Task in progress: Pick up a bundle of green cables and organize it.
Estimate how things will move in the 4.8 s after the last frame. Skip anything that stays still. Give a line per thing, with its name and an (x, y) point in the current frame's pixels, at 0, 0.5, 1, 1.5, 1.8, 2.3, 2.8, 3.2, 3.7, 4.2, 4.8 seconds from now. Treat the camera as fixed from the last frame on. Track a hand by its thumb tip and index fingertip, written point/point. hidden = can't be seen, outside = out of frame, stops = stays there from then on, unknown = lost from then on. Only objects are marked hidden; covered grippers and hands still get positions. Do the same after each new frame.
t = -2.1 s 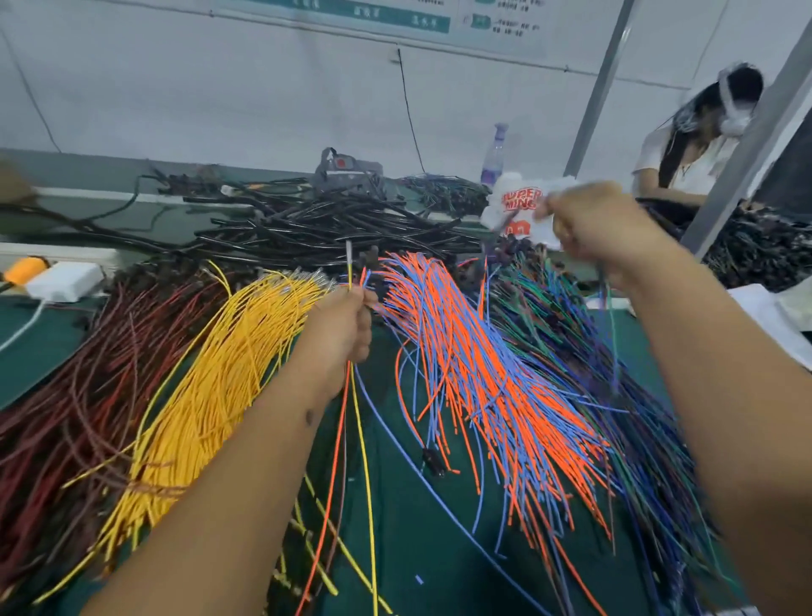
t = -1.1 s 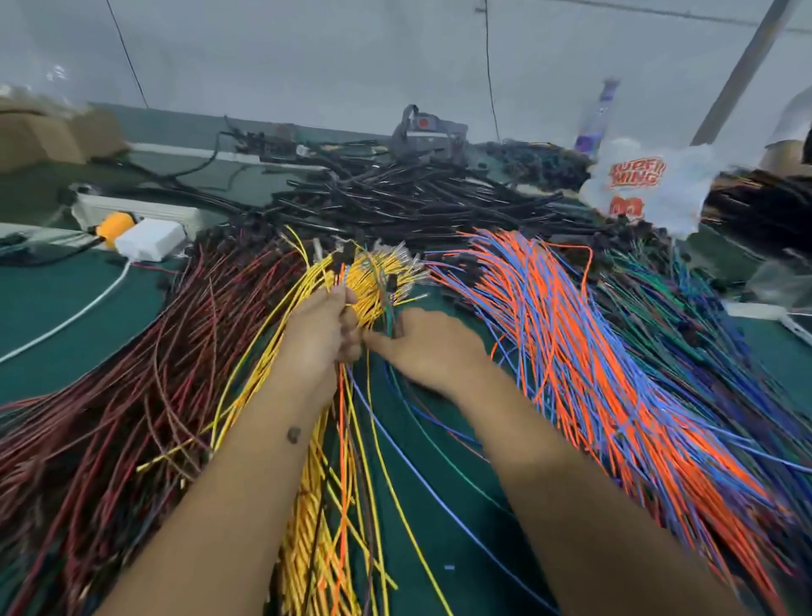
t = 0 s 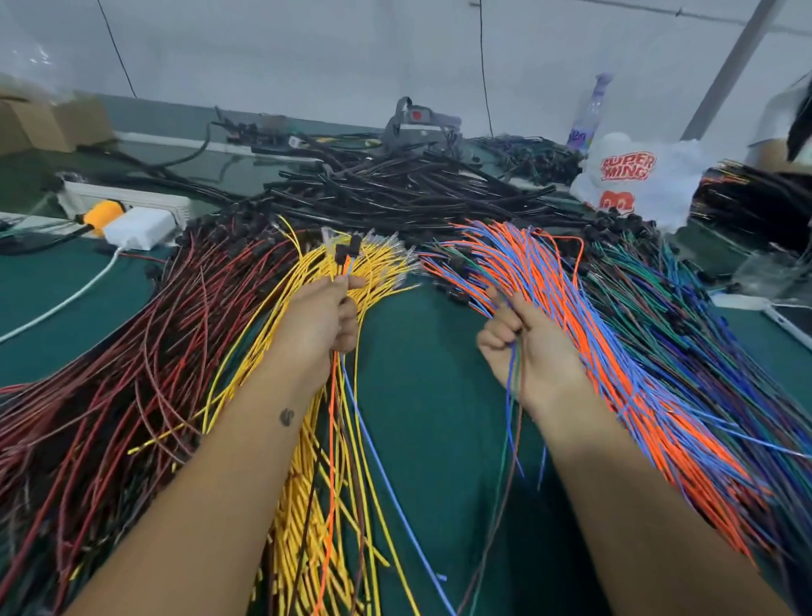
multicolored wire bundle with connectors: (339, 368) (342, 368) (345, 371) (365, 366) (360, 380) (367, 394) (441, 332) (424, 318) (468, 317) (461, 292) (510, 280)
green, blue and brown wires: (515, 394) (394, 366) (366, 324) (394, 277) (427, 282) (438, 281) (538, 272) (473, 273) hidden hidden hidden
left hand: (342, 276)/(364, 284) (356, 271)/(383, 279) (356, 266)/(385, 273) (390, 282)/(410, 299) (404, 300)/(418, 316) (421, 309)/(426, 337) (438, 336)/(434, 358) (424, 316)/(422, 338) (430, 341)/(439, 361) (426, 320)/(432, 344) (395, 315)/(384, 333)
right hand: (502, 294)/(488, 293) (392, 289)/(378, 264) (353, 312)/(347, 283) (412, 280)/(400, 301) (396, 282)/(397, 317) (404, 284)/(403, 310) (500, 268)/(495, 302) (421, 281)/(426, 314) (554, 276)/(550, 311) (464, 268)/(451, 289) (436, 275)/(425, 297)

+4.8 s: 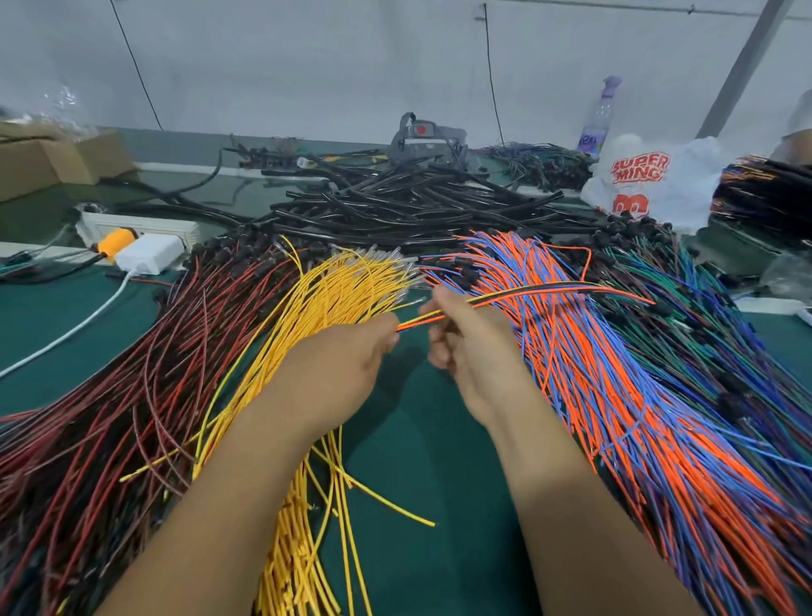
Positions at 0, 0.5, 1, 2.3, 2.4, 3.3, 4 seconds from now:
multicolored wire bundle with connectors: (507, 293) (507, 305) (495, 308) (487, 310) (488, 308) (475, 316) (497, 311)
left hand: (390, 333)/(379, 351) (381, 324)/(374, 342) (337, 297)/(361, 283) (351, 291)/(360, 294) (350, 291)/(360, 292) (288, 256)/(343, 249) (369, 307)/(373, 298)
right hand: (432, 290)/(421, 313) (423, 302)/(407, 317) (423, 298)/(411, 305) (417, 297)/(404, 298) (421, 295)/(408, 295) (383, 316)/(376, 318) (409, 305)/(397, 302)

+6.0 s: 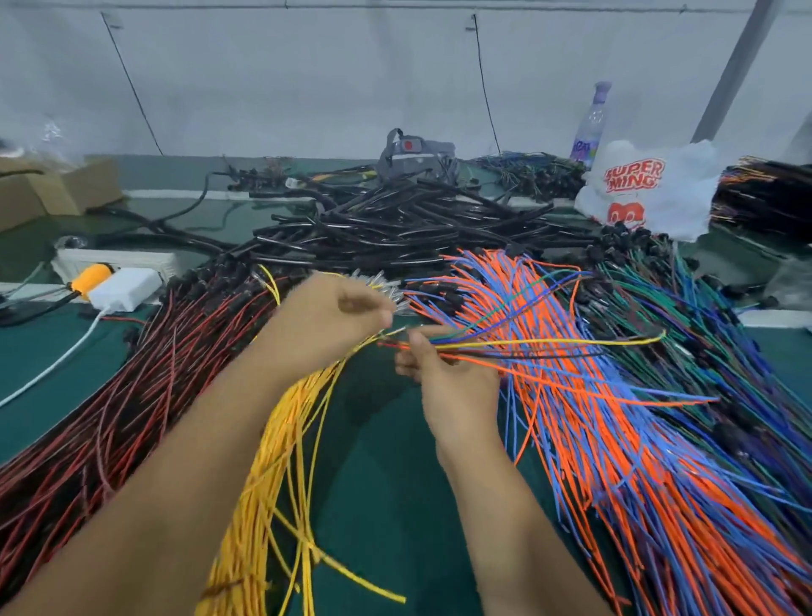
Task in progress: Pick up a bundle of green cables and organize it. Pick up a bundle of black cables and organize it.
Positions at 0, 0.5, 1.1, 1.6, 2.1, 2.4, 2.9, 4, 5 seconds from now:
multicolored wire bundle with connectors: (520, 348) (525, 348) (531, 349) (523, 352) (502, 350) (499, 348) (505, 352) stops
black sleeve tube: hidden hidden (264, 196) (228, 384) (195, 398) (223, 387) (229, 385) (209, 381) (194, 390)
left hand: (392, 311)/(401, 307) (376, 275)/(378, 258) (362, 196)/(381, 185) (366, 350)/(377, 321) (332, 338)/(336, 334) (368, 355)/(373, 355) (368, 358)/(371, 360) (360, 340)/(372, 326) (373, 354)/(377, 352)

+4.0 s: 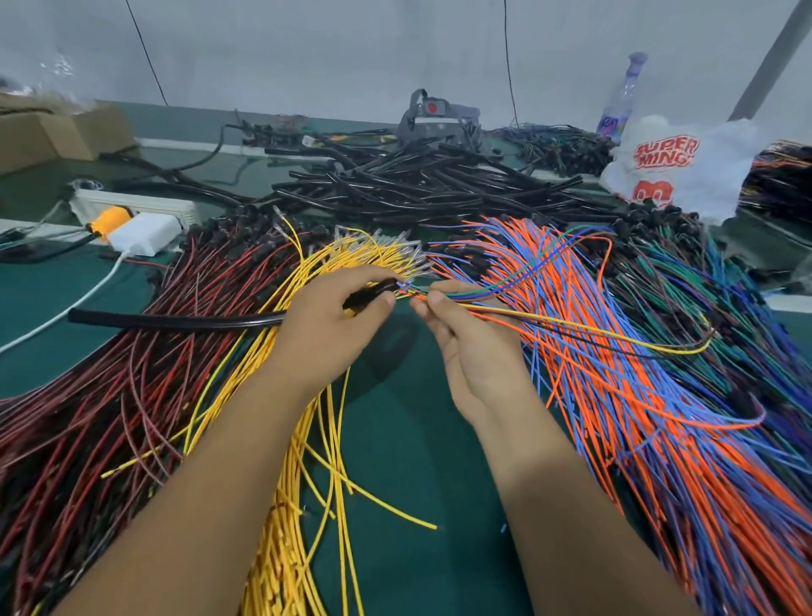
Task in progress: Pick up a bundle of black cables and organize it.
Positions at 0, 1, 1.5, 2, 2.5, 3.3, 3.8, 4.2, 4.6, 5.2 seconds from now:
multicolored wire bundle with connectors: (539, 318) (537, 316) (532, 313) (541, 320) (534, 313) (528, 300) (529, 302) (523, 295) (511, 294) (492, 289)
black sleeve tube: (241, 321) (227, 329) (219, 329) (231, 344) (229, 345) (236, 340) (218, 340) (248, 348) (218, 345) (237, 343)
left hand: (391, 292)/(403, 280) (404, 306)/(405, 306) (398, 306)/(395, 295) (413, 320)/(413, 311) (394, 311)/(399, 317) (409, 313)/(404, 335) (397, 324)/(398, 326) (422, 310)/(409, 337) (390, 309)/(378, 327) (405, 286)/(391, 309)
right hand: (426, 297)/(434, 284) (424, 301)/(425, 294) (418, 306)/(419, 299) (421, 306)/(430, 296) (419, 294)/(419, 293) (496, 258)/(475, 278) (481, 267)/(449, 306) (458, 266)/(428, 279) (476, 261)/(442, 296) (513, 257)/(476, 248)

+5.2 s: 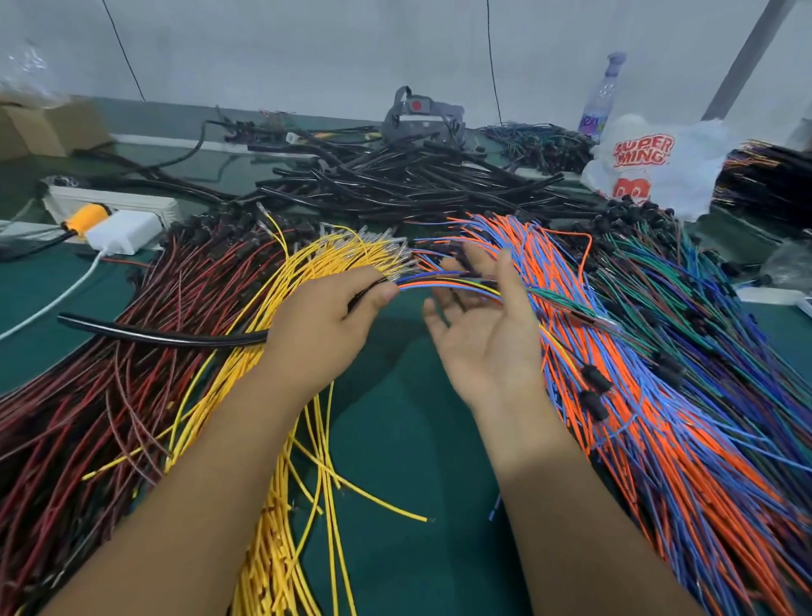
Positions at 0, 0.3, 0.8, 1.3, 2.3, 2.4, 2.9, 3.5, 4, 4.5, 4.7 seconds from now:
multicolored wire bundle with connectors: (476, 283) (471, 300) (458, 303) (444, 297) (432, 298) (432, 299) (439, 298) (434, 300) (415, 306) (405, 279) (406, 290)
black sleeve tube: (222, 340) (216, 338) (237, 338) (216, 339) (202, 358) (202, 362) (223, 319) (222, 343) (224, 345) (192, 354) (191, 357)
left hand: (391, 282)/(377, 305) (393, 315)/(365, 328) (412, 329)/(399, 331) (395, 307)/(372, 321) (387, 302)/(369, 317) (387, 303)/(368, 315) (397, 310)/(398, 287) (397, 306)/(393, 328) (402, 318)/(387, 334) (373, 292)/(370, 310) (386, 304)/(387, 289)
right hand: (496, 251)/(460, 243) (489, 255)/(448, 294) (403, 274)/(379, 277) (418, 280)/(419, 276) (425, 302)/(428, 296) (425, 304)/(428, 297) (421, 302)/(423, 296) (450, 270)/(448, 278) (412, 280)/(420, 285) (469, 263)/(461, 269) (454, 260)/(455, 266)

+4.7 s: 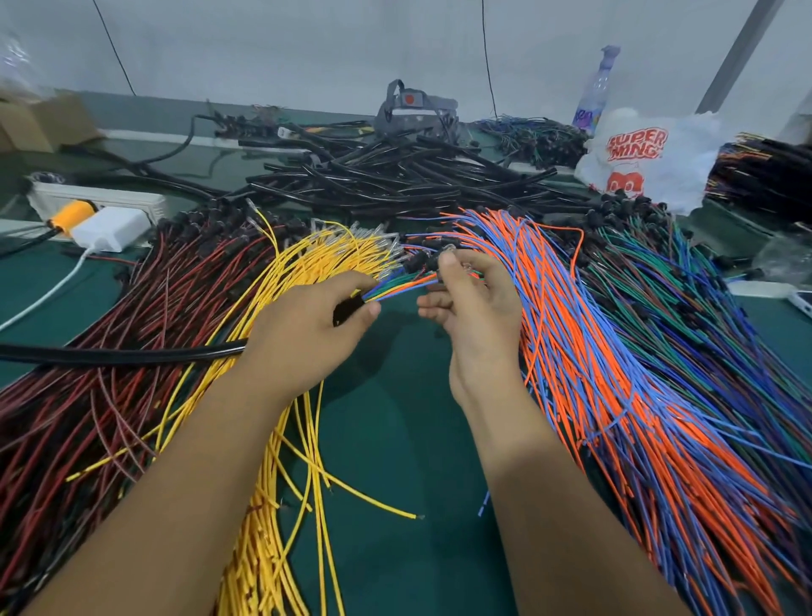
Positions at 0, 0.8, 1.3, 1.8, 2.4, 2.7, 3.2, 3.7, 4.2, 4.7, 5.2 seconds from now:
multicolored wire bundle with connectors: (396, 286) (391, 284) (373, 265) (383, 286) (377, 282) (379, 289) (382, 288) (381, 262) (384, 281) (384, 297) (378, 292)
black sleeve tube: (178, 356) (173, 360) (162, 373) (168, 364) (169, 360) (170, 360) (172, 359) (166, 356) (175, 359) (175, 354) (169, 376)
left hand: (376, 300)/(378, 285) (364, 295)/(368, 309) (339, 265)/(349, 287) (361, 287)/(366, 308) (372, 295)/(373, 293) (377, 303)/(377, 299) (378, 300)/(378, 312) (361, 264)/(362, 291) (378, 288)/(375, 311) (372, 308)/(382, 287) (372, 298)/(360, 313)
right hand: (444, 256)/(446, 261) (428, 265)/(430, 256) (424, 278)/(425, 269) (415, 296)/(404, 285) (433, 273)/(426, 278) (410, 279)/(410, 289) (443, 261)/(442, 257) (441, 273)/(432, 269) (403, 284)/(402, 283) (433, 276)/(424, 273) (425, 278)/(416, 267)

